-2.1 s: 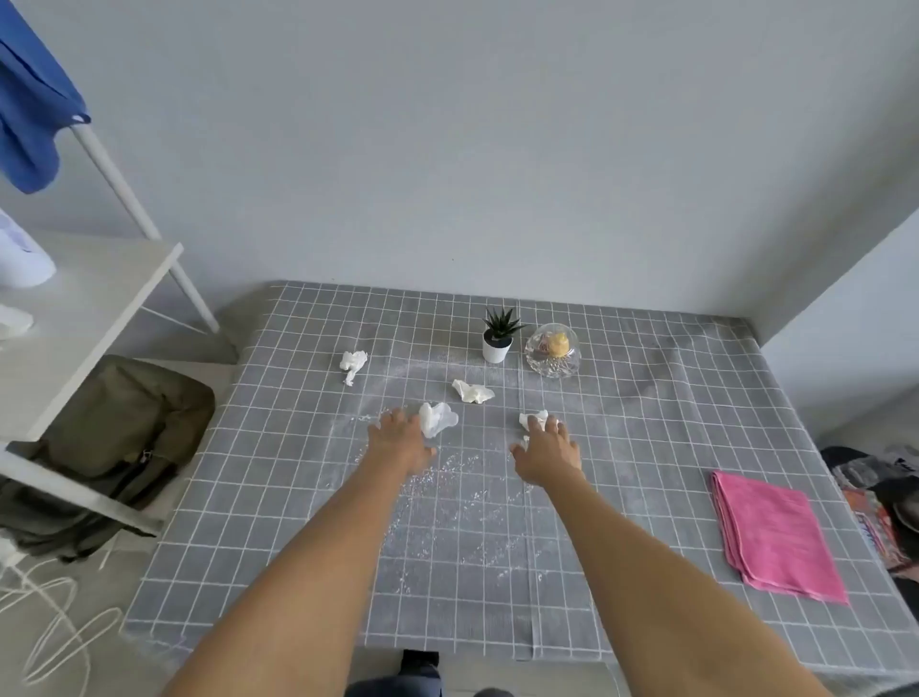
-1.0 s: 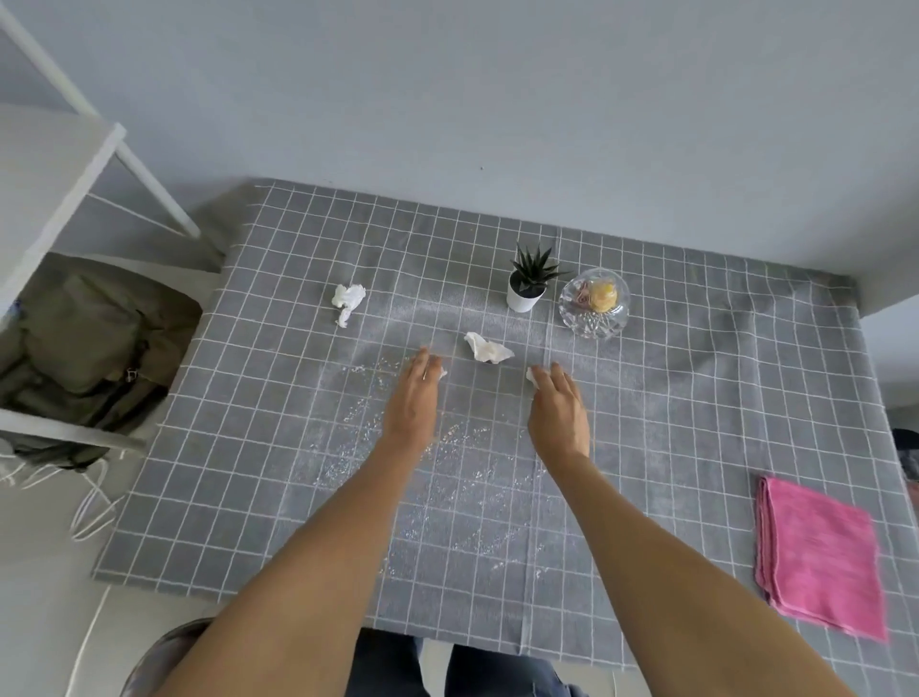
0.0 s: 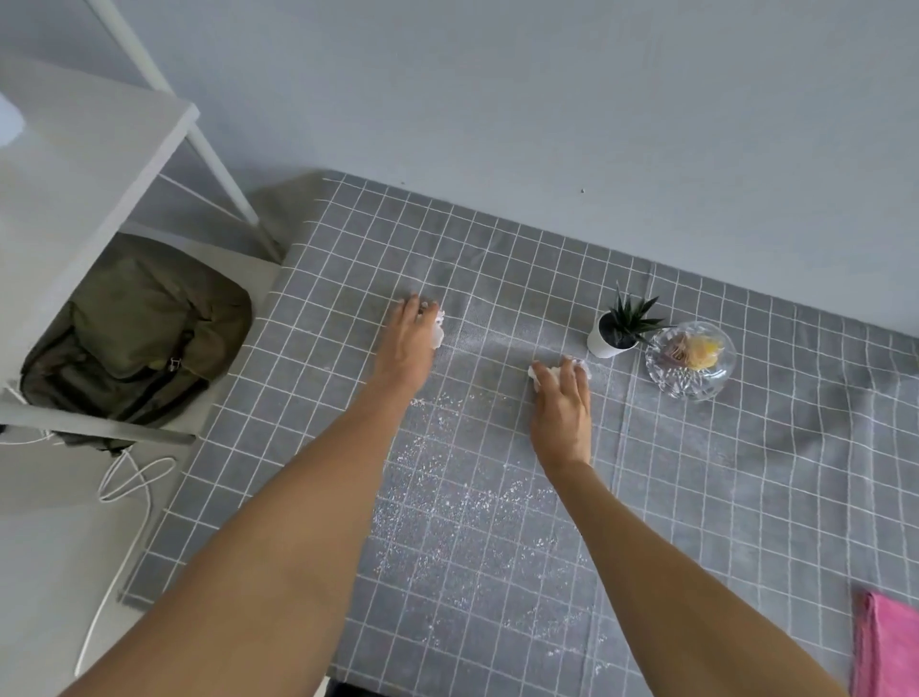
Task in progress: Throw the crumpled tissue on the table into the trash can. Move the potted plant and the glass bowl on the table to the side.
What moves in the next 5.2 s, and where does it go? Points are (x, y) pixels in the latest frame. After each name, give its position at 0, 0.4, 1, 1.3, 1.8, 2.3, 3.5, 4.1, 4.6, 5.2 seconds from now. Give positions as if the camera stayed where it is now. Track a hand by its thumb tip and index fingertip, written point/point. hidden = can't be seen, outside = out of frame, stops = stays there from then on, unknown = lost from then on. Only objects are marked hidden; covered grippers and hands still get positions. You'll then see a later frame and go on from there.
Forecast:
crumpled white tissue: (437, 335) (430, 365) (320, 554) outside outside outside outside outside hidden hidden
crumpled white tissue: (537, 375) (544, 382) (469, 495) (362, 601) outside outside outside outside hidden hidden
crumpled white tissue: (437, 319) (430, 360) (315, 553) outside outside outside hidden hidden hidden hidden
crumpled white tissue: (554, 372) (552, 380) (469, 498) (359, 610) outside outside hidden hidden hidden hidden
left hand: (426, 343)/(428, 294) (423, 365)/(422, 330) (308, 582)/(289, 523) outside outside outside outside outside outside outside
right hand: (547, 397)/(537, 370) (554, 412)/(539, 385) (462, 553)/(422, 512) (361, 673)/(308, 629) outside outside outside outside/(116, 695) outside outside

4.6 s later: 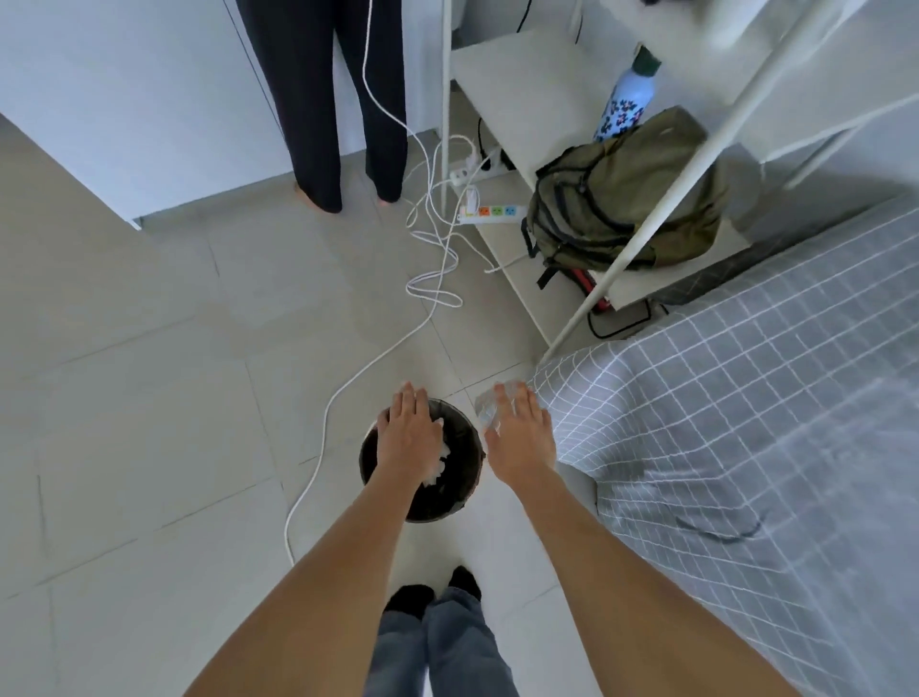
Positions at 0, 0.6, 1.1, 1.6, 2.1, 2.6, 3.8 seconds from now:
left hand: (437, 413)/(417, 381) (631, 428)/(639, 362) outside outside outside outside outside
right hand: (489, 420)/(503, 375) (738, 492)/(806, 446) outside outside outside outside outside

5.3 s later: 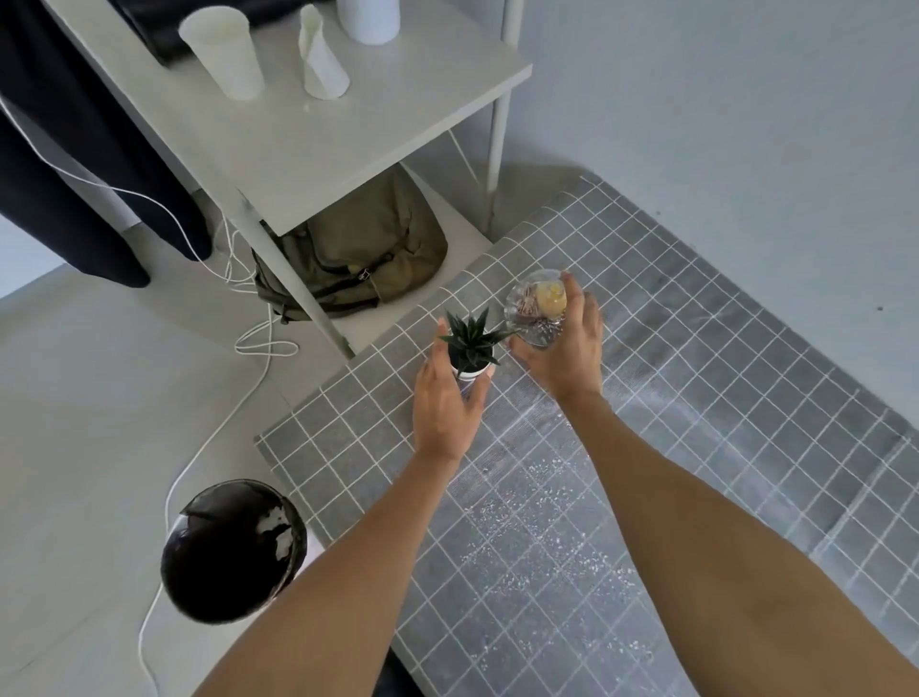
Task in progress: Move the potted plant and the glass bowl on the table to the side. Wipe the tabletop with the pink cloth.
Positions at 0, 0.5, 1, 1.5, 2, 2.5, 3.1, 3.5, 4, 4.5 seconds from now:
small plant in white pot: (471, 352) (475, 340) stops
pink cloth: outside outside outside outside outside outside outside outside outside (624, 606)
left hand: (489, 363)/(443, 328) (495, 357)/(443, 318) (495, 440)/(455, 392) (609, 566)/(585, 481) outside outside outside outside outside (603, 601)/(630, 542)
right hand: (509, 337)/(563, 276) (508, 336)/(567, 262) (579, 405)/(616, 354) (692, 625)/(751, 577) outside outside outside outside outside (705, 688)/(724, 616)

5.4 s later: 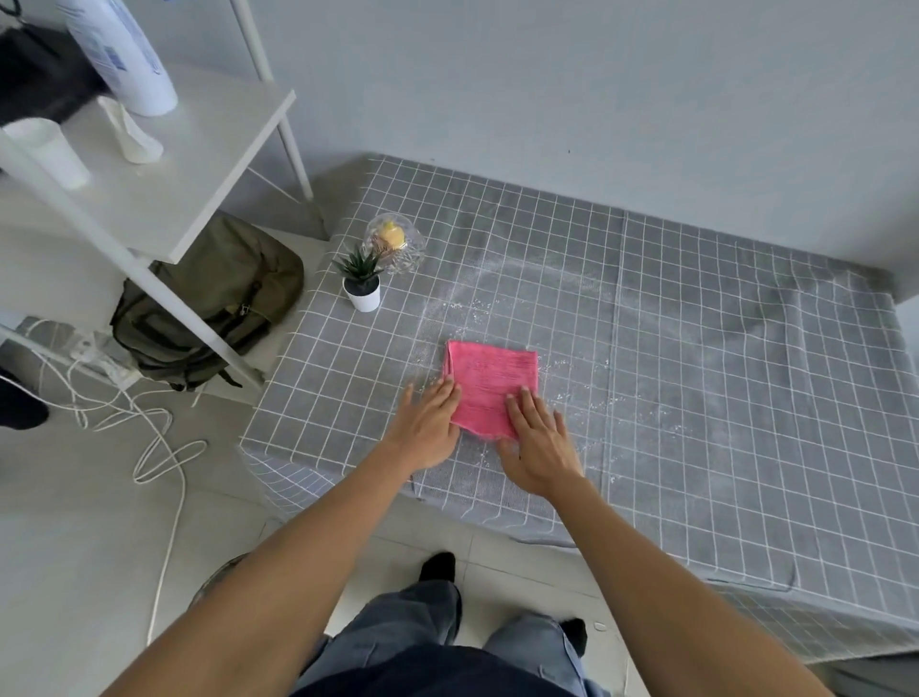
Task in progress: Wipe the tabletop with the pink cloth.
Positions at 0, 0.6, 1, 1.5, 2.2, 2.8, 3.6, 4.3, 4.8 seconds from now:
pink cloth: (490, 387) (489, 397) (490, 396) (492, 396) (511, 402) (518, 408) (467, 401) (400, 411) (512, 445)
left hand: (460, 415)/(459, 377) (389, 363)/(382, 332) (388, 363)/(381, 333) (387, 363)/(379, 331) (352, 364)/(353, 332) (349, 363)/(352, 331) (350, 363)/(352, 331) (329, 380)/(329, 347) (328, 381)/(328, 347)
right hand: (495, 434)/(512, 391) (442, 384)/(483, 346) (456, 378)/(483, 347) (442, 383)/(487, 346) (485, 382)/(513, 352) (493, 392)/(516, 361) (441, 393)/(456, 356) (368, 405)/(387, 365) (486, 434)/(508, 396)

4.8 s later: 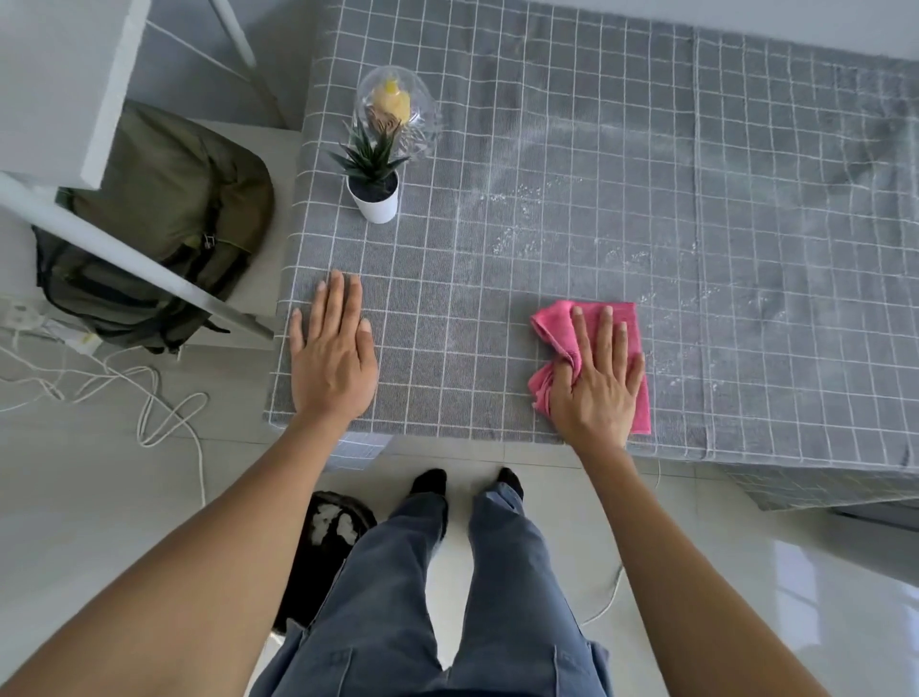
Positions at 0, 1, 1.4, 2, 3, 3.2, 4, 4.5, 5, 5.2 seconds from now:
pink cloth: (592, 365) (579, 349) (463, 304) (510, 311) (510, 257) (569, 248) (571, 217) (508, 221) (489, 227) (491, 230)
left hand: (358, 324)/(346, 280) (376, 313)/(358, 270) (378, 280)/(362, 237) (375, 280)/(360, 235) (382, 281)/(364, 236) (381, 280)/(362, 235) (351, 238)/(334, 195) stops
right hand: (567, 360)/(587, 310) (554, 331)/(584, 288) (432, 302)/(446, 248) (474, 304)/(495, 254) (484, 253)/(488, 206) (546, 234)/(566, 192) (546, 203)/(563, 162) (484, 212)/(488, 170) (457, 222)/(469, 174) (465, 227)/(464, 181)

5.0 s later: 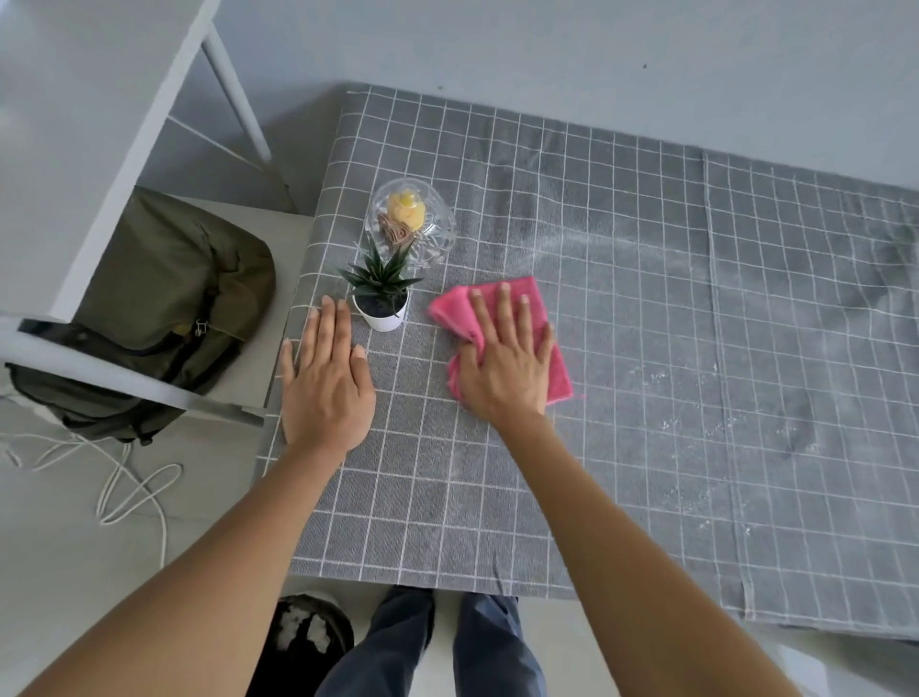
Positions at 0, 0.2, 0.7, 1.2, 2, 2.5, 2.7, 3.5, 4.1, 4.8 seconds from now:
pink cloth: (501, 341) (503, 345) (527, 339) (560, 279) (574, 263) (471, 341) (543, 338) (566, 415) (655, 420) (754, 444)
left hand: (352, 351)/(336, 305) (351, 350)/(337, 305) (353, 351)/(336, 305) (351, 349)/(335, 305) (350, 350)/(334, 306) (352, 351)/(334, 309) (351, 350)/(335, 308) (388, 414)/(374, 364) (551, 393)/(540, 345) (563, 395)/(553, 347)
right hand: (467, 335)/(481, 285) (475, 341)/(476, 292) (490, 327)/(510, 282) (531, 272)/(538, 230) (548, 252)/(552, 215) (438, 347)/(439, 295) (517, 331)/(527, 285) (540, 413)/(547, 359) (627, 411)/(650, 363) (729, 422)/(763, 386)

